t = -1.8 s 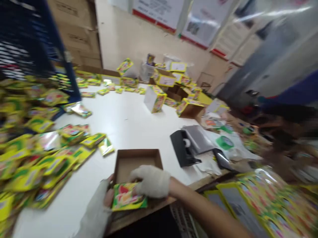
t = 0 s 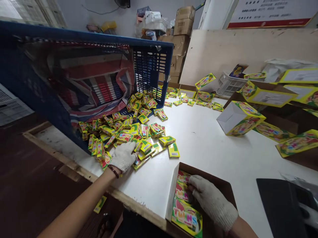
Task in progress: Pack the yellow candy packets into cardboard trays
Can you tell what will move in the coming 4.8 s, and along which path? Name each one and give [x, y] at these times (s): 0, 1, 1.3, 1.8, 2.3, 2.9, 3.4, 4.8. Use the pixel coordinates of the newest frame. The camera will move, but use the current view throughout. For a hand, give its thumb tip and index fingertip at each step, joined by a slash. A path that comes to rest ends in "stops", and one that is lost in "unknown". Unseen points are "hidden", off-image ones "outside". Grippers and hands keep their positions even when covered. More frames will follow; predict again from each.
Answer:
yellow candy packet stack: hidden [177, 169] [156, 164] [155, 172] [155, 175] [220, 228] [221, 222] [217, 235]
left hand: [136, 150]/[135, 145] [149, 143]/[148, 140] [156, 160]/[156, 161] [147, 179]/[153, 165] [155, 177]/[152, 159] outside/[184, 222] [180, 225]/[187, 220] [127, 169]/[124, 158]
right hand: [195, 187]/[186, 183] [188, 170]/[188, 167] [164, 176]/[159, 175] [161, 177]/[156, 163] [162, 174]/[160, 169] [220, 221]/[216, 221] [220, 225]/[216, 215] [165, 178]/[161, 177]

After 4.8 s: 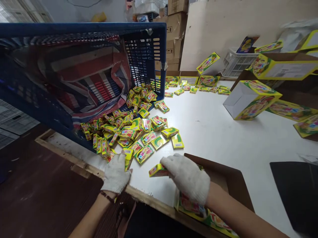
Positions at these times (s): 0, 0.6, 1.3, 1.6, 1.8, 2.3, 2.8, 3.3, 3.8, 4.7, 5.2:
yellow candy packet stack: [159, 171] [148, 186] [224, 195] [228, 192] [223, 196] [218, 193] stops
yellow candy packet: [145, 154] [145, 154] [145, 154] [145, 154] [145, 154] [146, 152] [160, 155] [220, 175] [211, 172] [211, 173] [211, 175]
left hand: [131, 164]/[127, 154] [152, 182]/[152, 179] outside/[207, 216] outside/[206, 215] outside/[208, 217] [144, 159]/[142, 153] [167, 162]/[156, 146] [244, 234]/[218, 208] outside/[221, 205] outside/[220, 205] outside/[224, 207]
right hand: [168, 170]/[164, 170] [152, 183]/[152, 179] [230, 195]/[218, 188] [229, 190]/[221, 187] [226, 193]/[219, 191] [227, 198]/[213, 190] [194, 174]/[192, 173] [231, 175]/[220, 169] [220, 175]/[214, 171] [219, 173]/[213, 170] [216, 174]/[211, 173]

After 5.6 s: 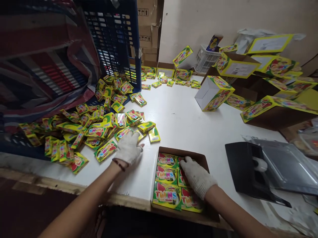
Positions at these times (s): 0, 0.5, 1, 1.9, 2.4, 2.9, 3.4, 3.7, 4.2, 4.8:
yellow candy packet: [138, 135] [126, 137] [170, 163] [165, 162] hidden hidden hidden hidden hidden hidden
yellow candy packet: [106, 151] [106, 151] [106, 151] [136, 154] [169, 164] [168, 171] [161, 173] [165, 178] hidden hidden
yellow candy packet: [122, 134] [122, 134] [122, 134] [122, 134] [122, 134] [126, 134] [137, 139] [165, 155] [172, 152] [165, 155]
left hand: [143, 145]/[140, 140] [123, 143]/[125, 141] [166, 158]/[166, 143] [133, 160]/[132, 145] [170, 177]/[163, 154] [127, 138]/[125, 132] [133, 137]/[137, 136] [163, 153]/[165, 147] [172, 160]/[170, 153] [182, 207]/[169, 188]
right hand: [189, 173]/[183, 169] [192, 156]/[184, 154] [198, 160]/[190, 155] [178, 160]/[171, 153] [173, 166]/[170, 159] [174, 164]/[169, 165] [167, 170]/[165, 171] [180, 143]/[170, 140] [170, 166]/[166, 149] [172, 157]/[168, 154]

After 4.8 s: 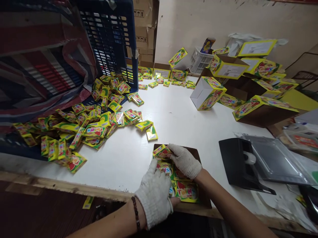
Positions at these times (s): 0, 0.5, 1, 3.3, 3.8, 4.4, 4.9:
yellow candy packet: hidden hidden hidden hidden hidden [129, 134] [147, 136]
left hand: [180, 200]/[167, 184] [177, 192]/[169, 181] [164, 168]/[161, 171] unknown
right hand: [170, 154]/[165, 151] [176, 157]/[167, 153] [174, 151]/[166, 148] unknown

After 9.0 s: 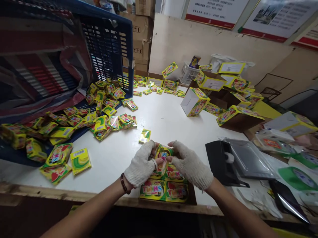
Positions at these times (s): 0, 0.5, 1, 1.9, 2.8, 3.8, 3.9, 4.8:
yellow candy packet: [162, 157] [175, 159] [169, 158] hidden hidden hidden hidden hidden
yellow candy packet: [101, 124] [101, 124] [100, 121] [152, 171] hidden hidden hidden hidden
yellow candy packet: [80, 161] [80, 161] [80, 161] [80, 161] [148, 170] [153, 171] stops
yellow candy packet: [59, 154] [59, 154] [59, 154] [59, 154] [59, 154] [158, 154] [154, 155] hidden
yellow candy packet: [56, 173] [56, 173] [56, 173] [56, 173] [56, 173] [48, 171] [56, 168] [175, 160]
left hand: [161, 159]/[159, 149] [159, 154]/[162, 148] [108, 125]/[94, 122] [146, 170]/[149, 164] [123, 162]/[121, 151] [93, 159]/[80, 151] [72, 165]/[59, 164] [171, 170]/[168, 153]
right hand: [169, 156]/[166, 149] [184, 153]/[180, 154] [181, 165]/[176, 157] [161, 166]/[157, 160] [154, 162]/[148, 161] [163, 150]/[157, 148] [160, 151]/[154, 151] [182, 163]/[179, 150]

